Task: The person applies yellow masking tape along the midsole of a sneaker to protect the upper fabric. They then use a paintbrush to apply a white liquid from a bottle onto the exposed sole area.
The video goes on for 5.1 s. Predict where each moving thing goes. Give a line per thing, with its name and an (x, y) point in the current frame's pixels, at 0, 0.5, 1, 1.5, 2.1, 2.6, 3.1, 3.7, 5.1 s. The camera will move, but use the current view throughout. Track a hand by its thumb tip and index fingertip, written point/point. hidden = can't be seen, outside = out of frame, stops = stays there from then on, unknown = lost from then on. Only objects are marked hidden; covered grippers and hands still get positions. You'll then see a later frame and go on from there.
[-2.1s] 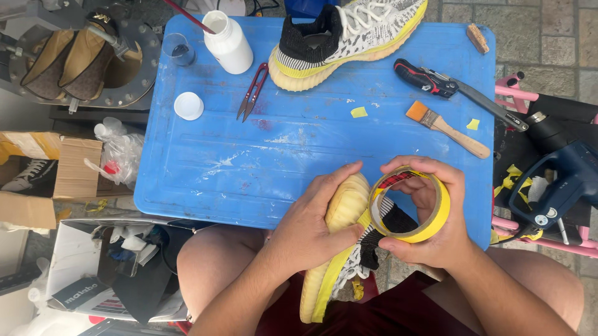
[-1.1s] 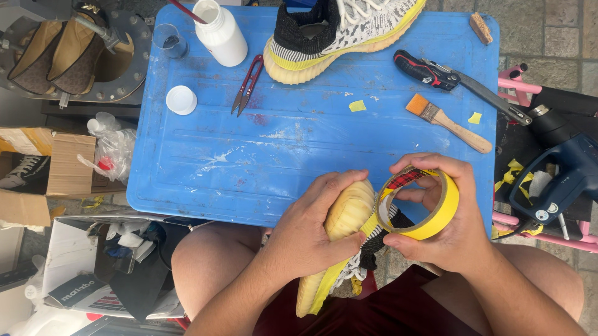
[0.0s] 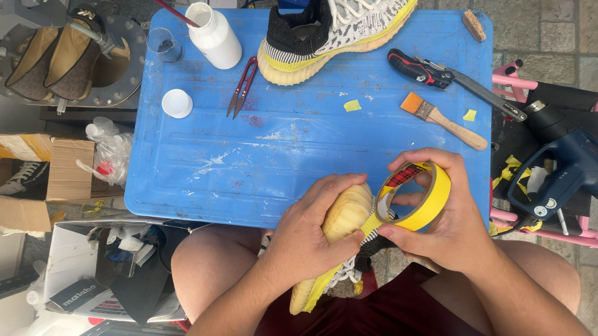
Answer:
yellow masking tape roll: (412, 196) (410, 191) (408, 189) (406, 194) (402, 193) (400, 195) (395, 199) (390, 193) (400, 252)
black and white knit sneaker with yellowed sole: (340, 243) (342, 245) (344, 248) (344, 252) (342, 253) (340, 256) (338, 256) (336, 258) (324, 267)
left hand: (361, 236)/(361, 176) (357, 241)/(363, 179) (354, 251)/(363, 186) (348, 261)/(363, 197) (344, 263)/(362, 200) (342, 266)/(360, 207) (331, 272)/(353, 212) (328, 267)/(356, 204) (325, 276)/(347, 221)
right hand: (384, 232)/(411, 157) (383, 224)/(405, 151) (383, 220)/(401, 153) (381, 226)/(398, 158) (376, 227)/(396, 158) (374, 228)/(392, 161) (374, 237)/(390, 167) (365, 228)/(388, 156) (423, 272)/(410, 241)

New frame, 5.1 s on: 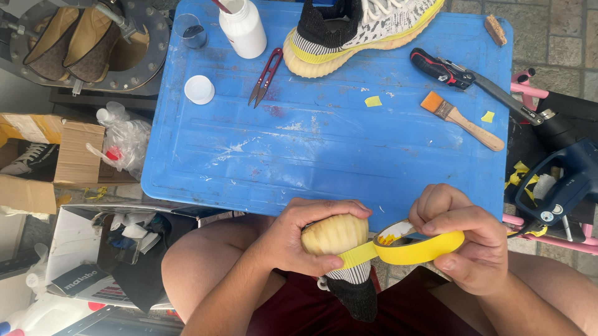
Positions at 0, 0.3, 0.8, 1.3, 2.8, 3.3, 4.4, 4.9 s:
yellow masking tape roll: (419, 243) (409, 241) (399, 242) (398, 244) (385, 114) (337, 157) (400, 231) (394, 236)
black and white knit sneaker with yellowed sole: (340, 257) (337, 257) (334, 259) (333, 258) (341, 169) (333, 183) (374, 174) (371, 177)
left hand: (341, 265)/(363, 213) (338, 274)/(358, 216) (330, 278)/(352, 219) (329, 277)/(350, 220) (281, 161)/(304, 106) (260, 164)/(305, 123) (331, 221)/(348, 167) (332, 221)/(346, 174)
right hand: (442, 262)/(429, 232) (425, 257)/(416, 230) (413, 253)/(403, 231) (409, 253)/(401, 238) (396, 150)/(387, 141) (347, 174)/(347, 144) (404, 189)/(414, 183) (397, 193)/(409, 197)

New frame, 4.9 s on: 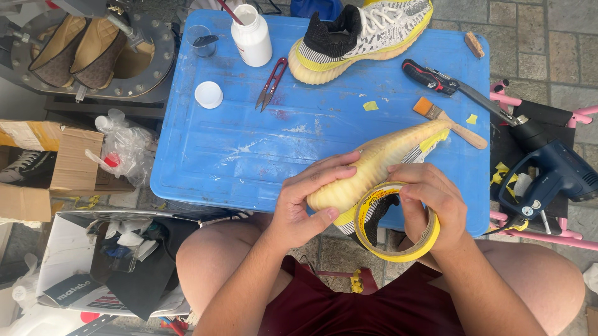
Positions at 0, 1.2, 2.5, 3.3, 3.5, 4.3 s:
left hand: (341, 211)/(352, 168) (347, 219)/(350, 175) (345, 214)/(345, 178) (344, 214)/(345, 181) (344, 217)/(346, 182) (352, 216)/(349, 186)
right hand: (398, 184)/(410, 186) (407, 183)/(423, 188) (414, 190)/(420, 207) (405, 207)/(417, 217) (406, 206)/(417, 219) (405, 209)/(420, 224)

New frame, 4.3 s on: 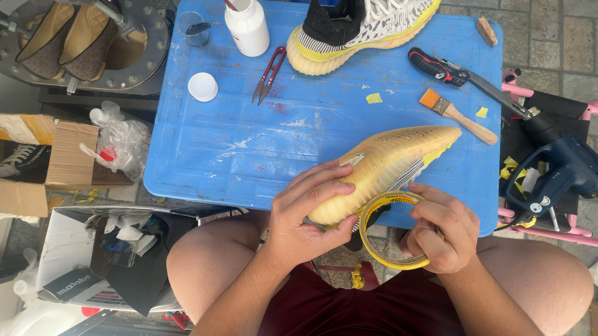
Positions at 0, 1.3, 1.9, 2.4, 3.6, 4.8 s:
yellow masking tape roll: (398, 231) (405, 217) (391, 221) (383, 225) (362, 215) (365, 209)
black and white knit sneaker with yellowed sole: (383, 174) (383, 171) (382, 170) (379, 170) (374, 161) (375, 155)
left hand: (353, 217)/(349, 187) (347, 210)/(342, 183) (340, 208)/(337, 179) (338, 210)/(337, 177) (330, 190)/(320, 161) (332, 189)/(319, 161)
right hand: (409, 210)/(425, 227) (414, 214)/(427, 218) (399, 218)/(400, 227) (383, 237)/(383, 230) (374, 237)/(366, 231) (363, 244)/(357, 222)

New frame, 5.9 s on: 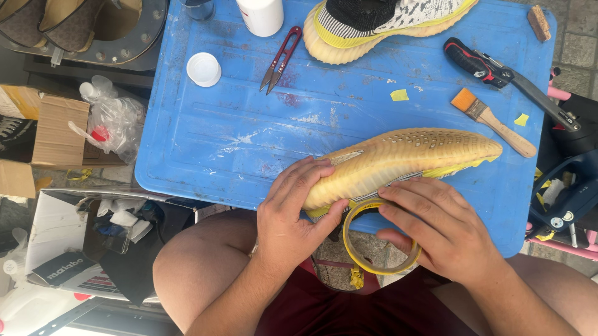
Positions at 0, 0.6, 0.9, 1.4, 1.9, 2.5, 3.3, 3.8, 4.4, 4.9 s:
yellow masking tape roll: (382, 236) (388, 237) (395, 238) (405, 232) (403, 232) (409, 235) (416, 215) (427, 204) (430, 212) (429, 213)
left hand: (343, 199)/(328, 166) (342, 202)/(329, 171) (343, 202)/(330, 171) (343, 203)/(330, 172) (344, 204)/(330, 171) (348, 207)/(332, 174) (350, 207)/(332, 174) (350, 208)/(331, 175) (359, 211)/(357, 178) (363, 208)/(356, 177)
right hand: (378, 238)/(383, 205) (384, 233)/(414, 236) (380, 283)/(430, 247) (387, 263)/(436, 248) (384, 262)/(435, 247) (406, 280)/(443, 251) (425, 205)/(444, 203) (453, 186)/(441, 167) (458, 206)/(444, 191) (443, 208)/(437, 196)

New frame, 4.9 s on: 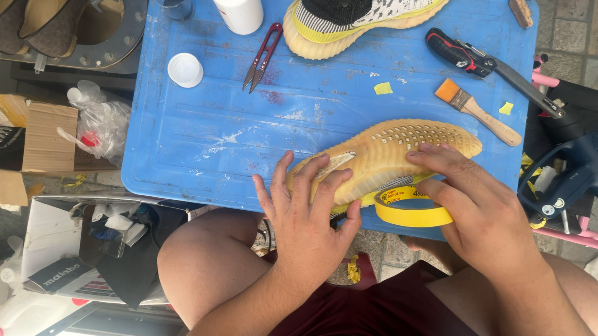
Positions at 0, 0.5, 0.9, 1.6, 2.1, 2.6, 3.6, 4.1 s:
yellow masking tape roll: (418, 205) (418, 208) (420, 211) (414, 225) (420, 226) (416, 216) (412, 207) (412, 213)
right hand: (432, 200)/(426, 188) (421, 208)/(437, 202) (429, 203)/(434, 202) (418, 239)/(414, 227) (410, 223)/(447, 221) (417, 205)/(422, 220) (410, 204)/(396, 204) (401, 199)/(445, 218)

